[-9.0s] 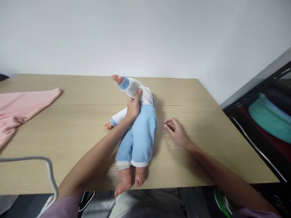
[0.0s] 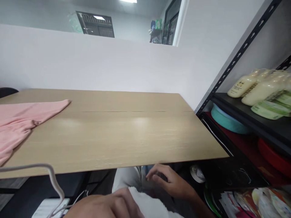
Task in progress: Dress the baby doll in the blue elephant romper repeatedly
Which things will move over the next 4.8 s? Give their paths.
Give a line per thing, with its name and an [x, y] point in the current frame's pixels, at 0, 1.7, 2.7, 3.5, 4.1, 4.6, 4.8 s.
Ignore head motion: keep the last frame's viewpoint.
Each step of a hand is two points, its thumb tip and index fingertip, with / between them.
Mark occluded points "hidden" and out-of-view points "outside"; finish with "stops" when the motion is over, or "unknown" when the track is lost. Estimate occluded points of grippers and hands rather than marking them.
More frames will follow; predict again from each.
baby doll in white clothes: hidden [142, 144] [141, 126] stops
right hand: [150, 178]/[145, 183] [151, 126]/[152, 122] [154, 120]/[156, 114] stops

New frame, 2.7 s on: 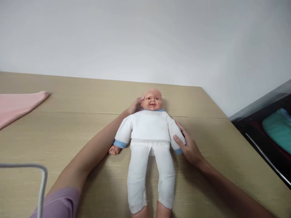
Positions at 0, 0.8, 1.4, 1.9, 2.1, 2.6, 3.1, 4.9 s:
baby doll in white clothes: [151, 139] [152, 138] [152, 138] [152, 138] [151, 138] [151, 138] [151, 137] [153, 157]
left hand: [144, 97]/[153, 102] [147, 98]/[154, 101] [147, 97]/[154, 99] [148, 98]/[154, 100] [148, 97]/[154, 100] [148, 97]/[154, 102] [148, 97]/[155, 101] outside/[157, 200]
right hand: [174, 135]/[175, 123] [175, 136]/[175, 125] [175, 136]/[175, 125] [175, 136]/[175, 125] [175, 136]/[175, 125] [175, 136]/[175, 125] [175, 136]/[175, 125] [192, 205]/[185, 198]

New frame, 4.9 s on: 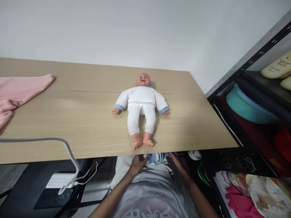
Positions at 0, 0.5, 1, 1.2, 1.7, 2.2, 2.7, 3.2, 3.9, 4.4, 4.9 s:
blue elephant romper: [157, 159] [153, 173] [153, 136] [148, 122] [147, 111] [142, 112] [141, 112] [140, 111] [142, 107] [142, 101] [152, 105]
left hand: [151, 156]/[148, 151] [128, 188]/[133, 173] [147, 121]/[147, 111] [150, 111]/[147, 103] [144, 98]/[144, 94] [135, 103]/[131, 101] [132, 103]/[125, 103] [127, 104]/[122, 105] [136, 94]/[128, 102] [125, 105]/[130, 102] [147, 104]/[146, 92]
right hand: [169, 147]/[167, 148] [172, 169]/[170, 167] [164, 120]/[163, 115] [168, 110]/[160, 85] [156, 92]/[162, 88] [151, 106]/[143, 94] [143, 99]/[138, 97] [149, 109]/[141, 103] [151, 123]/[138, 111] [144, 108]/[135, 103] [151, 98]/[150, 94]

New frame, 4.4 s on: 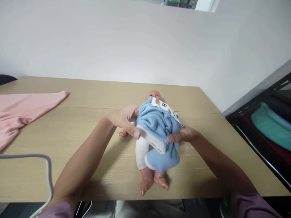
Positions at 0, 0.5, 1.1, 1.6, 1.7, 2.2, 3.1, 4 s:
blue elephant romper: [159, 130] [170, 134] [158, 189] [158, 191] [158, 191] [160, 192] [156, 182] [160, 165]
left hand: [140, 142]/[143, 131] [165, 135]/[163, 117] [139, 183]/[136, 178] [143, 182]/[141, 188] [142, 182]/[141, 182] [142, 189]/[144, 169] [140, 173]/[137, 164] [135, 151]/[136, 146]
right hand: [163, 142]/[148, 129] [169, 124]/[167, 119] [151, 185]/[158, 187] [151, 184]/[152, 182] [151, 182]/[152, 181] [153, 181]/[143, 169] [159, 185]/[149, 169] [170, 160]/[168, 152]

